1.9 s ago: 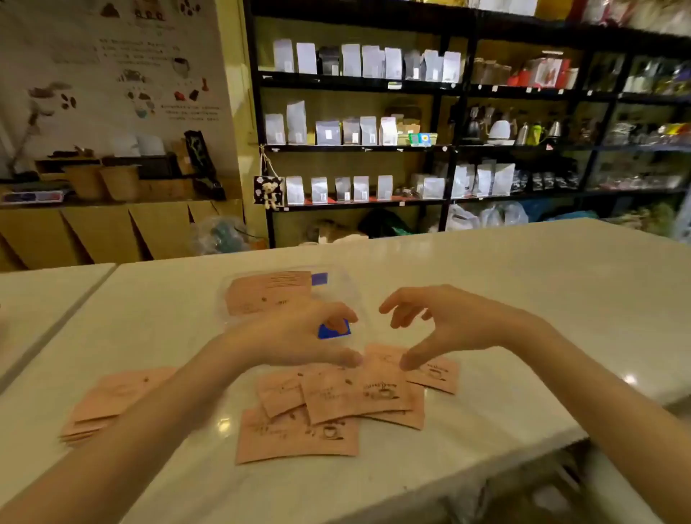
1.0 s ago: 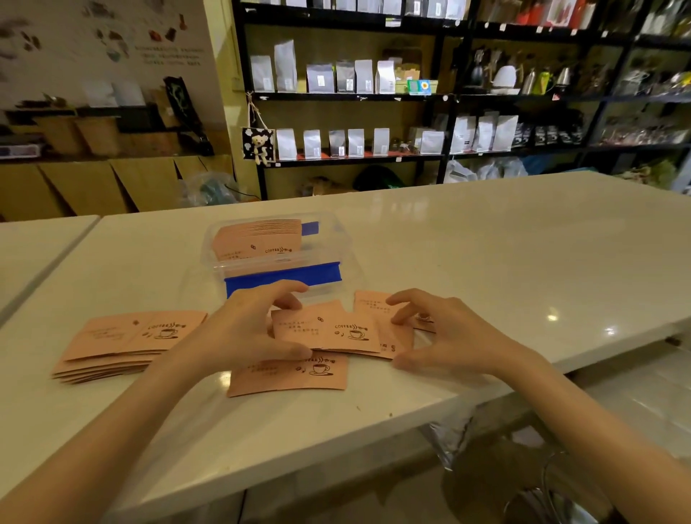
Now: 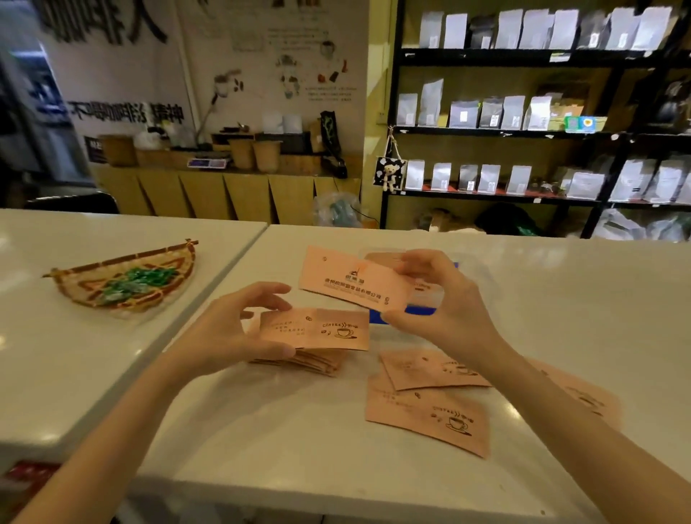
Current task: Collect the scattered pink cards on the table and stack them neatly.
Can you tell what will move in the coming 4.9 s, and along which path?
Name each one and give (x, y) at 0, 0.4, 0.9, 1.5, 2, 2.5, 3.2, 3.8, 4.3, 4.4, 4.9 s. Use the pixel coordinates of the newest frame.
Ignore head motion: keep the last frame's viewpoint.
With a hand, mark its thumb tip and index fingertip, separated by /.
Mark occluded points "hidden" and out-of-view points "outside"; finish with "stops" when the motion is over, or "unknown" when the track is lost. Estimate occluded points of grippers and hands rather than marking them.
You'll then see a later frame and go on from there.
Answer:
pink card with bold black text: (356, 281) (303, 330) (314, 341) (314, 341) (314, 341) (314, 341) hidden hidden hidden hidden hidden
pink card with coffee cup print: (432, 370) (432, 370) (432, 370) (437, 375) (442, 325) (320, 289) (311, 331) (305, 329) stops
pink card with coffee cup print: (426, 415) (426, 415) (426, 415) (426, 415) (418, 384) (313, 321) hidden hidden hidden hidden hidden
pink card with coffee cup print: (574, 392) (574, 392) (574, 392) (574, 392) (574, 392) (574, 392) (574, 392) (574, 392) (565, 387) (563, 388) (517, 305)
left hand: (303, 350)/(298, 283) (285, 355)/(271, 286) (365, 382)/(364, 322) (413, 430)/(410, 354) (397, 408)/(392, 341) (296, 335)/(284, 288) (327, 344)/(307, 284) (550, 398)/(545, 345) (545, 395)/(536, 362) (545, 396)/(539, 361) (501, 316)/(495, 283)
right hand: (379, 313)/(394, 255) (331, 349)/(335, 299) (386, 359)/(378, 322) (468, 390)/(450, 353) (470, 345)/(461, 322) (346, 308)/(344, 284) (339, 344)/(338, 310) (558, 377)/(551, 341) (595, 413)/(583, 388) (597, 415)/(584, 386) (559, 331)/(553, 303)

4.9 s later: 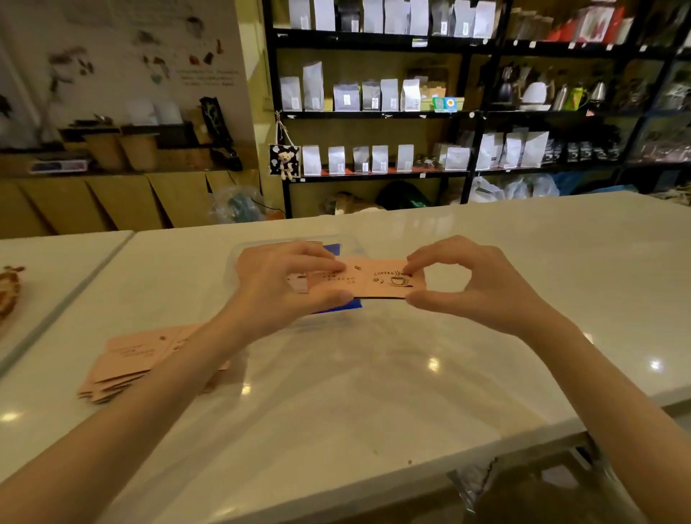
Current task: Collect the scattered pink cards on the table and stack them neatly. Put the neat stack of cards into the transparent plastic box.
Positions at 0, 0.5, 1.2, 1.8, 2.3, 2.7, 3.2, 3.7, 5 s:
pink card with coffee cup print: (367, 279) (182, 307) (149, 353) (149, 364) hidden hidden hidden hidden hidden
stack of pink cards: (140, 365) (140, 365) (140, 365) (152, 369) (191, 354) (263, 341) (276, 346) (267, 339) (275, 340)
left hand: (352, 293)/(351, 260) (164, 321)/(168, 295) (114, 338)/(124, 327) (125, 382)/(138, 357) (180, 376)/(172, 332) (254, 356)/(249, 320) (243, 373)/(240, 333) (267, 351)/(263, 316) (257, 354)/(259, 322)
right hand: (405, 295)/(399, 271) (215, 319)/(219, 296) (168, 316)/(164, 308) (159, 367)/(173, 339) (215, 369)/(221, 324) (279, 356)/(279, 313) (316, 362)/(314, 320) (280, 355)/(271, 308) (306, 346)/(296, 314)

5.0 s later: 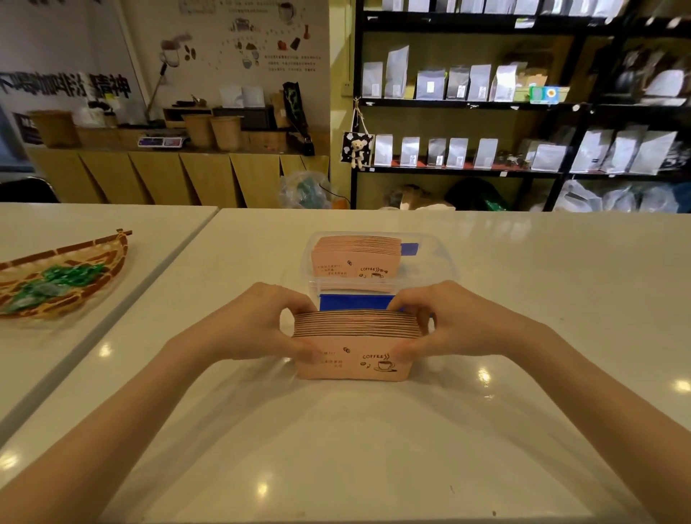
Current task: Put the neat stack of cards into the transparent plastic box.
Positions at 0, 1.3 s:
stack of pink cards: (355, 344) (356, 270)
left hand: (332, 351)/(336, 318) (330, 278)/(329, 258)
right hand: (383, 353)/(373, 315) (378, 277)/(375, 257)

